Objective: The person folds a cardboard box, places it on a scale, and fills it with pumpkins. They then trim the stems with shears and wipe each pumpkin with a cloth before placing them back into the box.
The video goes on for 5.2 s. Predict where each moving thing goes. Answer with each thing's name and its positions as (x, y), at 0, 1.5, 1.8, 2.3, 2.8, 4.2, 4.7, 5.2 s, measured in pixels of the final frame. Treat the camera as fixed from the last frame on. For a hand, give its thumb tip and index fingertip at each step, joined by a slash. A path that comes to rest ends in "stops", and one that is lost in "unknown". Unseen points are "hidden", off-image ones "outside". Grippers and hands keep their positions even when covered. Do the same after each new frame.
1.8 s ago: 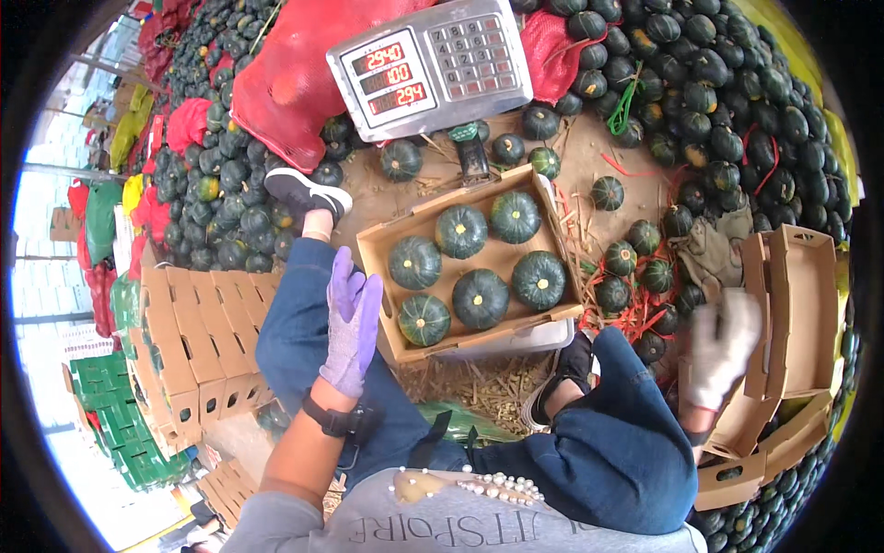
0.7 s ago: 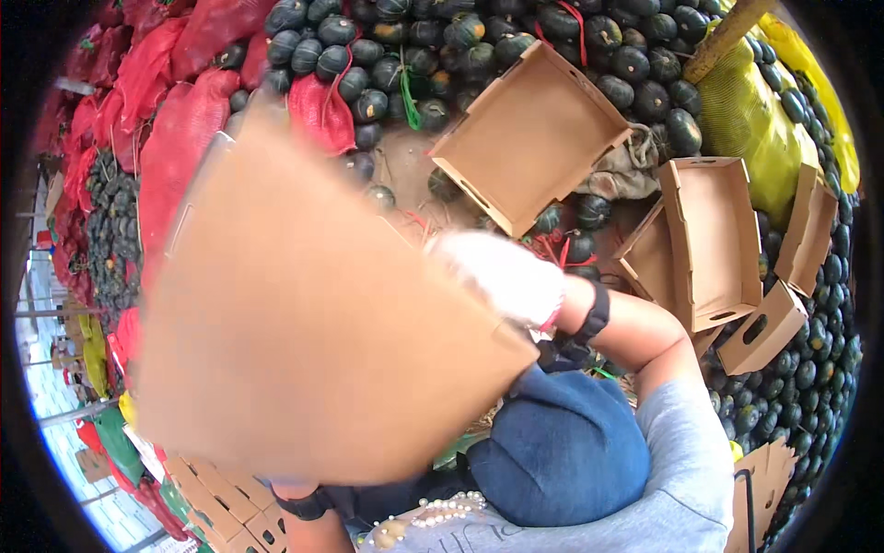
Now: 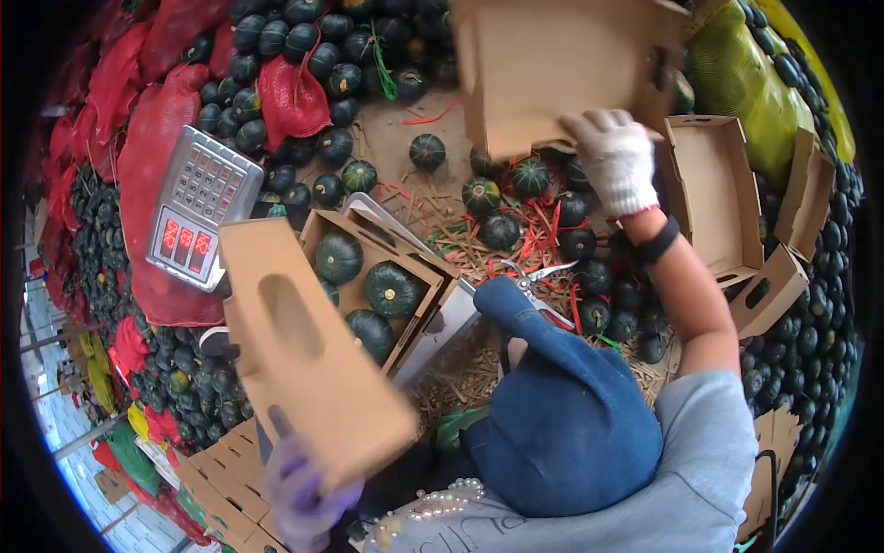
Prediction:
cardboard tray box: (312, 353) (337, 331) stops
cardboard tray box: (566, 69) (735, 154) stops
dark green pumpkin: hidden (322, 300) (293, 324) stops
dark green pumpkin: hidden (462, 120) (308, 283) (381, 336) (381, 336) (381, 336) (337, 401) (330, 399)
dark green pumpkin: hidden hidden hidden hidden (309, 343) (319, 280) stops
green pumpkin with orange patch: hidden hidden hidden hidden hidden (392, 185) (377, 321) (377, 321)
dark green pumpkin: hidden hidden hidden hidden hidden hidden (454, 117) (293, 366)
left hand: (354, 472)/(334, 443) (323, 306)/(287, 277) (298, 328)/(271, 279) (390, 364)/(367, 322) (268, 335)/(282, 277) (336, 391)/(321, 370) (343, 403)/(306, 374) (314, 362)/(268, 345)
right hand: (585, 137)/(574, 121) (453, 140)/(458, 111) (437, 113)/(431, 79) (506, 136)/(512, 120) (430, 116)/(425, 86) (397, 162)/(386, 127) (446, 142)/(445, 101) (510, 248)/(517, 231)

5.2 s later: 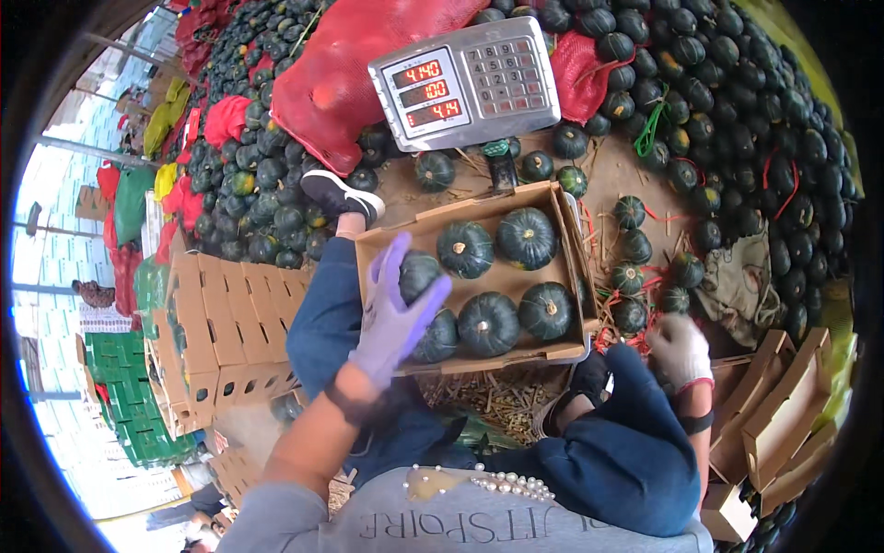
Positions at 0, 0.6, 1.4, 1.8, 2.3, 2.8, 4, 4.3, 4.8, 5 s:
metal shears: hidden hidden (585, 304) (578, 301) (586, 244) (563, 244) (504, 294) (448, 262) (495, 262) (532, 322)
left hand: (447, 291)/(408, 239) (348, 339)/(318, 297) (559, 304)/(554, 253) (555, 310)/(559, 264) (533, 356)/(537, 310) (537, 234)/(543, 212) (408, 231)/(400, 204) (436, 273)/(425, 228) (389, 237)/(365, 205) (444, 290)/(431, 244)
right hand: (644, 334)/(654, 326) (628, 365)/(636, 352) (616, 333)/(608, 297) (602, 322)/(589, 288) (615, 280)/(606, 241) (572, 287)/(565, 236) (486, 345)/(473, 270) (476, 279)/(458, 249) (496, 301)/(482, 246) (553, 338)/(531, 299)

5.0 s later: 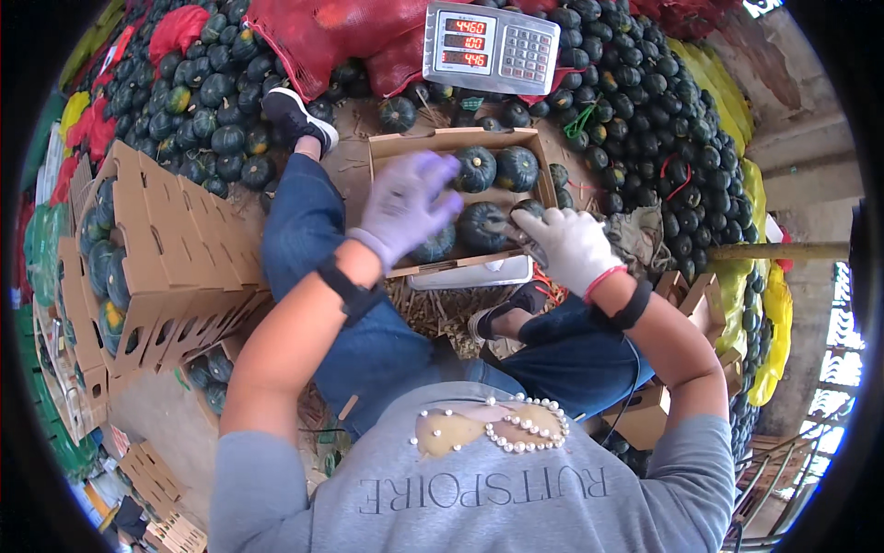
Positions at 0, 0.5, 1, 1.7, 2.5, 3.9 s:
metal shears: (517, 234) (549, 253) (622, 281) hidden hidden hidden
pale green patterned cloth: (637, 239) (637, 239) (637, 239) (628, 241) (543, 282) (233, 131)
left hand: (450, 199)/(444, 158) (468, 238)/(471, 222) (493, 321)/(487, 306) (509, 306)/(506, 279) (626, 238)/(644, 203) (177, 83)/(231, 32)
right hand: (539, 243)/(521, 213) (559, 290)/(535, 237) (626, 296)/(621, 273) (634, 241)/(642, 249) (573, 485)/(548, 481) (395, 187)/(401, 149)

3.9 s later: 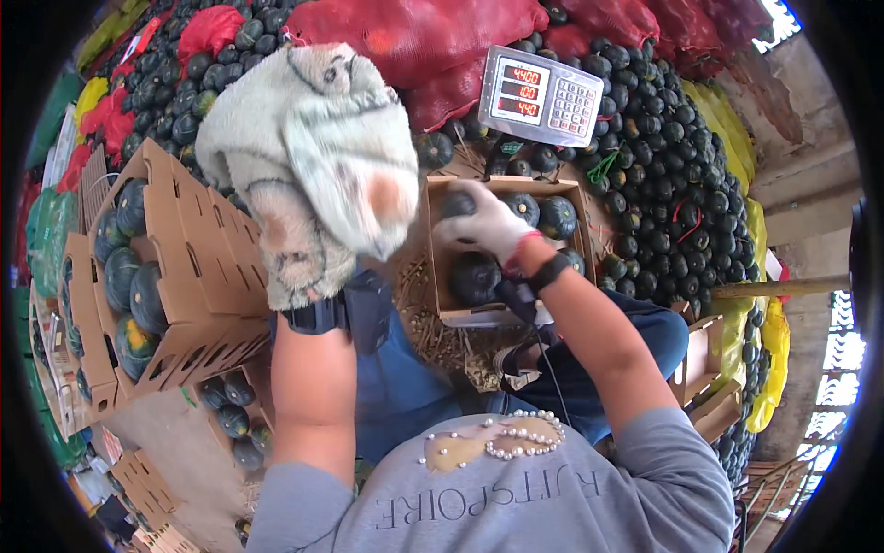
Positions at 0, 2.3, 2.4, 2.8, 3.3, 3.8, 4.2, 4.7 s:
dark green pumpkin: (519, 210) (519, 210) (519, 210) (545, 173) (558, 180) (521, 200) stops
pale green patterned cloth: (315, 163) (406, 187) (390, 171) (447, 184) (495, 242) (469, 243) (471, 232) (457, 219)
left hand: (251, 93)/(317, 47) (366, 161)/(447, 124) (296, 123)/(411, 83) (426, 114)/(473, 103) (551, 218)/(548, 186) (501, 172)/(503, 164) (499, 177)/(508, 171) (511, 175)/(490, 166)
right hand: (444, 229)/(447, 190) (464, 226)/(482, 203) (463, 229)/(476, 211) (543, 171)/(546, 134) (527, 175)/(541, 154) (549, 184)/(553, 161) (499, 212)/(517, 173) (495, 207)/(533, 169)

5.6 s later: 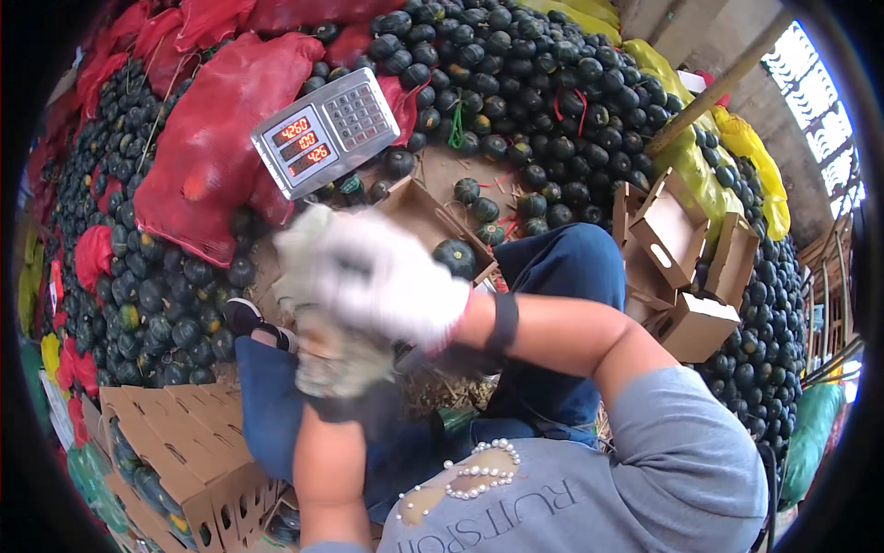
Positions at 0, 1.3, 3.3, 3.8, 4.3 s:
dark green pumpkin: (352, 265) (359, 270) (419, 228) stops
green pumpkin with orange patch: (454, 260) hidden (365, 247) (358, 260) (451, 234)
pale green patterned cloth: (331, 311) (307, 302) (350, 312) (327, 306) (307, 312)
left hand: (299, 274)/(323, 235) (320, 245)/(325, 226) (339, 255)/(352, 228) (348, 232)/(343, 214) (276, 248)/(326, 243)
right hand: (314, 289)/(321, 265) (347, 283)/(338, 231) (346, 248)/(348, 212) (350, 283)/(348, 225) (442, 246)/(450, 213)

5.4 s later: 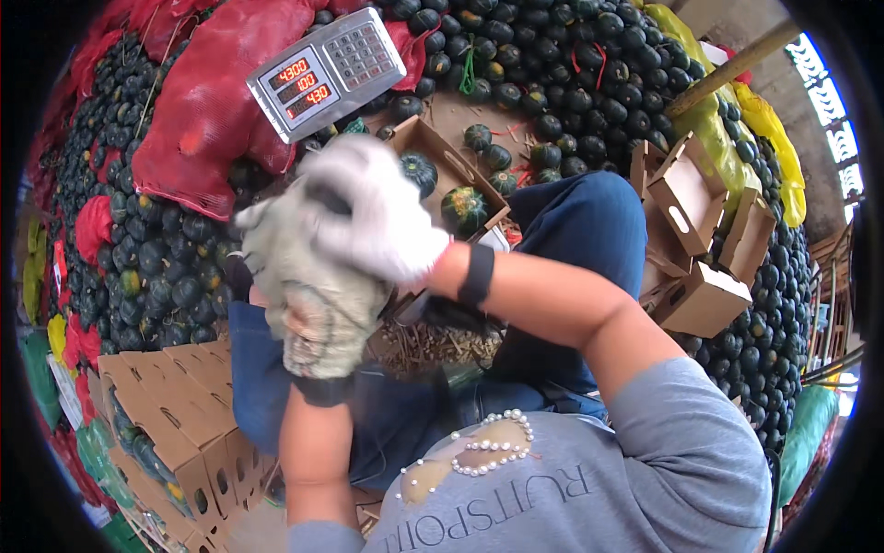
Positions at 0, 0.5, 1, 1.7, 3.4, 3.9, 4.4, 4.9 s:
dark green pumpkin: (376, 289) (376, 289) (376, 289) (376, 289) (354, 198) (332, 256) (365, 274) (381, 305)
dark green pumpkin: (336, 203) (330, 233) (343, 230) (424, 245) hidden hidden (417, 231) hidden
pale green patterned cloth: (315, 276) (321, 296) (294, 284) (232, 301) (326, 272) (268, 300) (237, 306) (489, 173)
left hand: (327, 238)/(331, 199) (312, 224)/(328, 201) (293, 210)/(301, 197) (196, 247)/(251, 221) (323, 217)/(310, 186) (298, 229)/(298, 206) (216, 237)/(271, 217) (344, 272)/(332, 233)
right hand: (301, 248)/(295, 214) (316, 210)/(319, 176) (328, 264)/(329, 186) (412, 241)/(411, 211) (347, 208)/(346, 150) (324, 258)/(317, 204) (371, 301)/(345, 274) (547, 97)/(539, 82)

